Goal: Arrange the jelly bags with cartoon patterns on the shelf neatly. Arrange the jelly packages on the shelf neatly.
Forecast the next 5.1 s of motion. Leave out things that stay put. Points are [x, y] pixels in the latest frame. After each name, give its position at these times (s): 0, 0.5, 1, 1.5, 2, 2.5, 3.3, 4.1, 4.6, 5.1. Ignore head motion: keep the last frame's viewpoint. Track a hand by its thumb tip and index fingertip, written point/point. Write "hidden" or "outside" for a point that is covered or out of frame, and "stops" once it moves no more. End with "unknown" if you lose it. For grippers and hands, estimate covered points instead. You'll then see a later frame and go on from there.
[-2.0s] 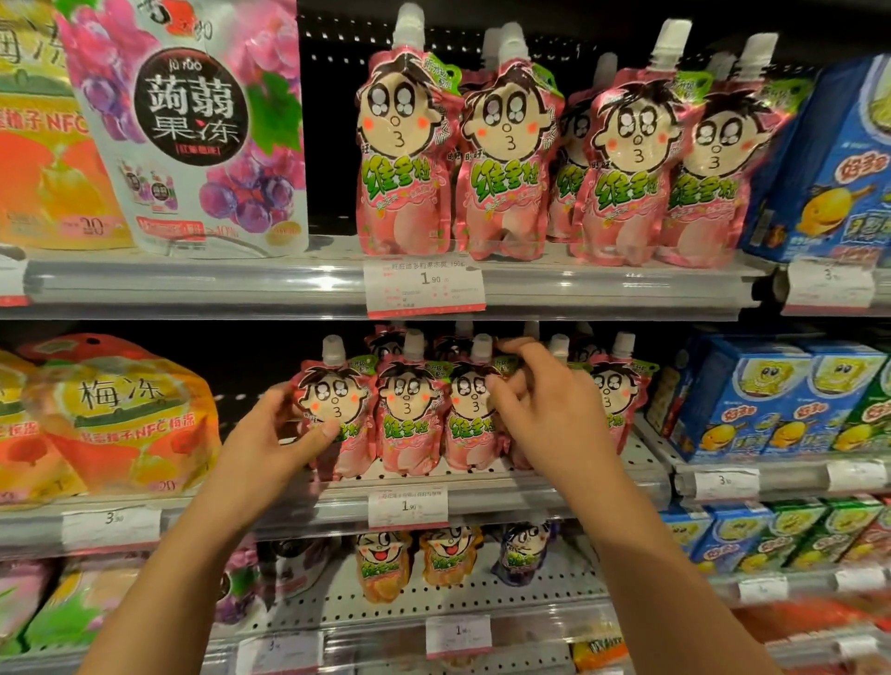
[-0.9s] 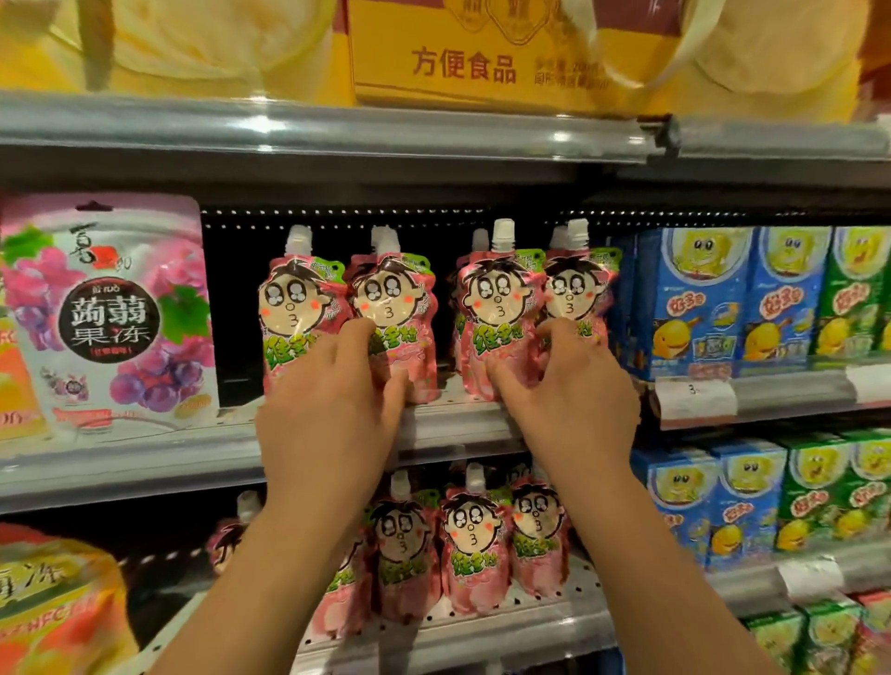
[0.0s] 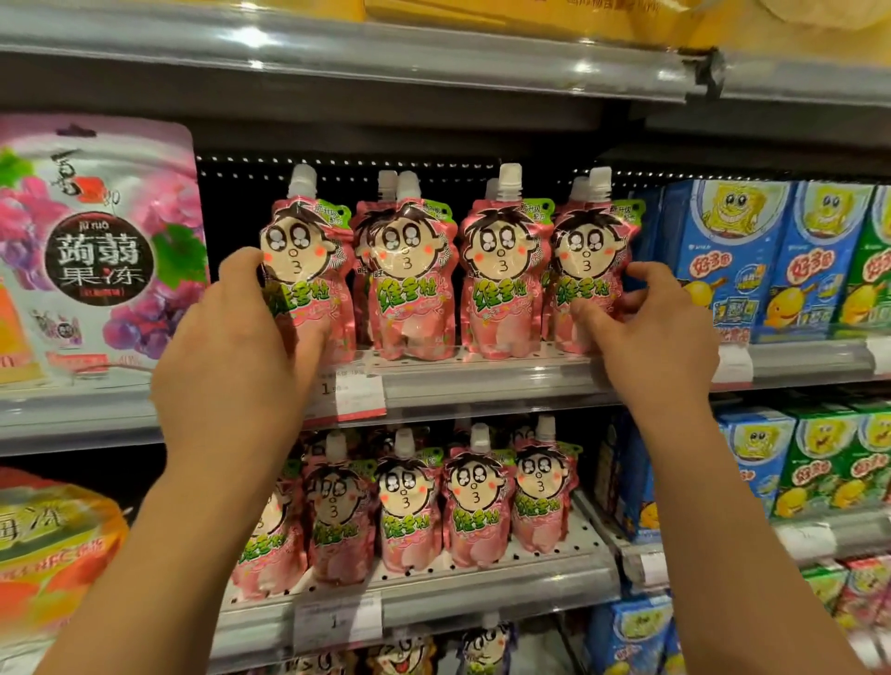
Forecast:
pink cartoon jelly spout pouch: [306, 276] [317, 284] [324, 280] [322, 278] [318, 275] [325, 318] stops
grape konjac jelly bag: [97, 253] [97, 253] [97, 253] [97, 253] [97, 253] [97, 253] [97, 253] outside outside outside
left hand: [325, 321]/[261, 264] [323, 311]/[272, 281] [320, 282]/[273, 259] [337, 285]/[270, 236] [341, 301]/[282, 257] [316, 307]/[246, 240] [38, 487]/outside [10, 522]/outside outside outside
right hand: [575, 292]/[626, 267] [582, 302]/[598, 287] [587, 304]/[595, 283] [585, 310]/[606, 275] [582, 315]/[606, 282] [595, 308]/[606, 284] [151, 298]/[196, 236] [105, 297]/[82, 301] outside outside

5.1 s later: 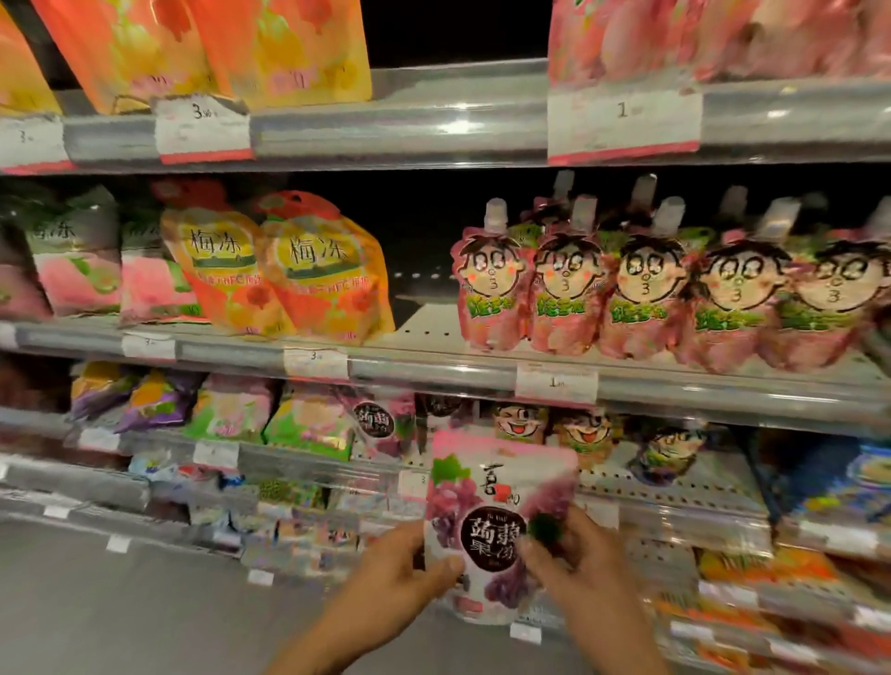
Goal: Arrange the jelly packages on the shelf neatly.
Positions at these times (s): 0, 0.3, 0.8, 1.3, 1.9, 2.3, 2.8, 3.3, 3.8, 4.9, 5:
grape konjac jelly bag: [497, 526] [517, 496] [458, 439] [451, 432] [435, 431] stops
grape konjac jelly bag: [376, 420] [376, 420] [376, 424] [377, 426] [368, 439] [373, 429] [373, 428] stops
left hand: [469, 558]/[462, 550] [456, 521]/[452, 531] [352, 413]/[340, 401] [342, 414]/[341, 416] [336, 423]/[338, 421] [338, 413]/[336, 425] [334, 412]/[337, 422] [351, 420]/[336, 399] [356, 430]/[324, 397] [152, 378]/[141, 342] [143, 373]/[124, 336]
right hand: [518, 544]/[523, 521] [537, 496]/[540, 484] [480, 436]/[480, 429] [471, 424]/[469, 420] [453, 406]/[451, 417] [455, 402]/[448, 427] [461, 420]/[462, 421] [463, 455]/[487, 416] [470, 469]/[483, 419] [346, 428]/[340, 373] [344, 430]/[340, 369]

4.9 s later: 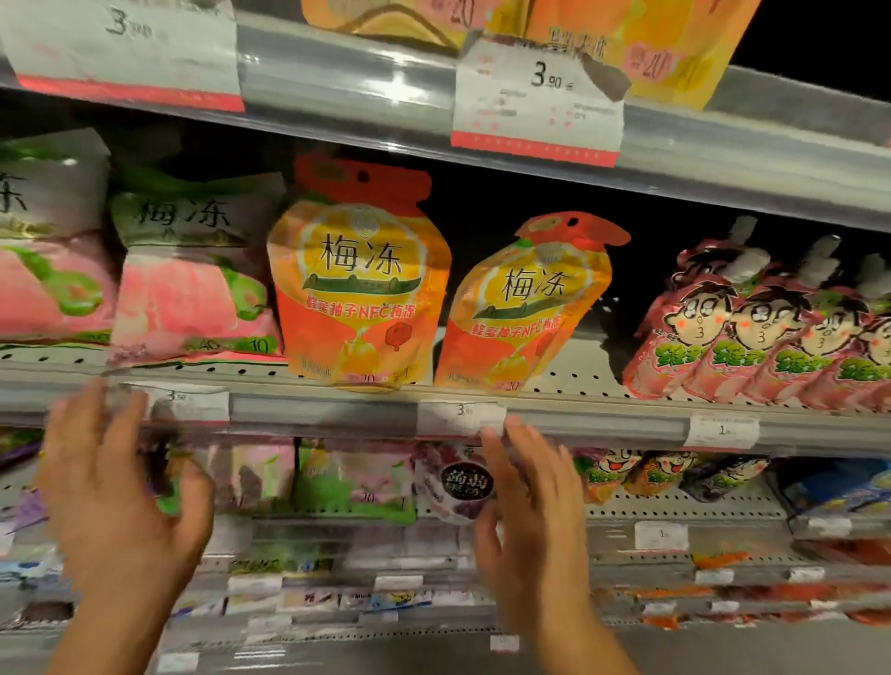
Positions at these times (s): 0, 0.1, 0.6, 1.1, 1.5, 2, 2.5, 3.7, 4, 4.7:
blue cartoon boy candy bag: hidden hidden hidden hidden hidden [378, 620] [378, 620] [393, 592] [385, 602] [251, 601]
left hand: [184, 457]/[142, 396] [155, 448]/[103, 387] [135, 469]/[53, 379] [118, 482]/[55, 385] [109, 580]/[89, 513] [226, 638]/[231, 589] [229, 648]/[231, 593] [232, 646]/[231, 590] [232, 643]/[230, 589] [189, 646]/[203, 592]
right hand: [499, 501]/[492, 432] [493, 504]/[492, 427] [435, 539]/[467, 457] [290, 628]/[305, 546] [292, 599]/[310, 534] [303, 581]/[310, 538] [381, 617]/[392, 589] [402, 606]/[419, 591] [401, 611]/[402, 608] [280, 610]/[277, 599]

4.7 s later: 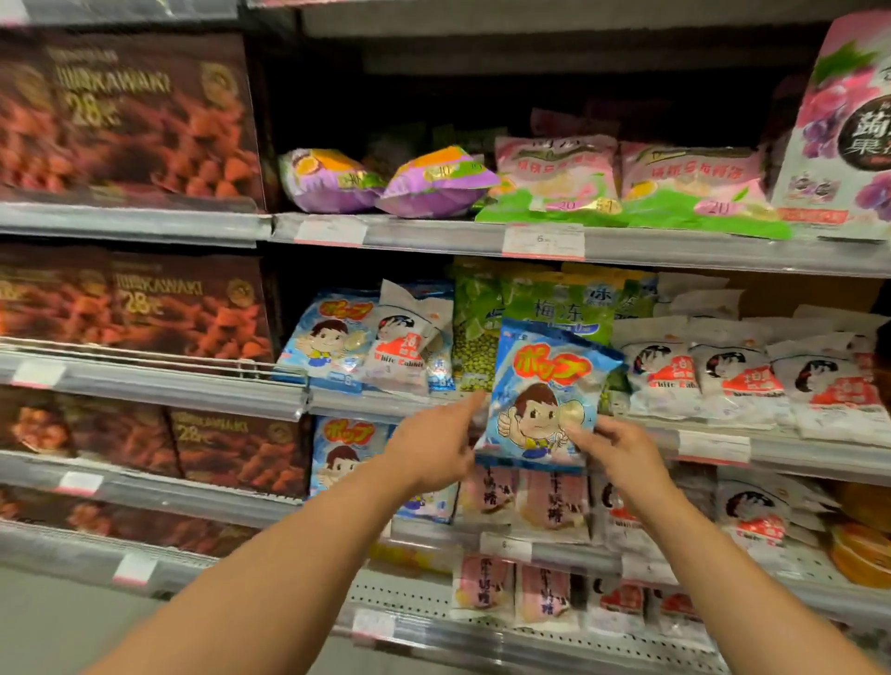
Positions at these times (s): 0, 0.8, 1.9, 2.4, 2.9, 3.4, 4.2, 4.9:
blue cartoon boy candy bag: [543, 397] [528, 380] [466, 353] [408, 330] [416, 337] stops
White Rabbit candy bag: [404, 341] [401, 336] [414, 476] [406, 480] [404, 479] [438, 478] [712, 551] [702, 514]
left hand: [470, 447]/[484, 389] [417, 357]/[378, 340] [410, 496]/[379, 484] [407, 498]/[386, 484] [409, 500]/[389, 483] [446, 500]/[437, 469] [498, 522]/[485, 437] [499, 523]/[486, 467]
right hand: [568, 430]/[561, 421] [546, 403]/[545, 419] [496, 376]/[522, 402] [437, 355]/[454, 350] [457, 374]/[464, 339] [475, 509]/[483, 498] [705, 561]/[719, 562] [720, 525]/[722, 522]

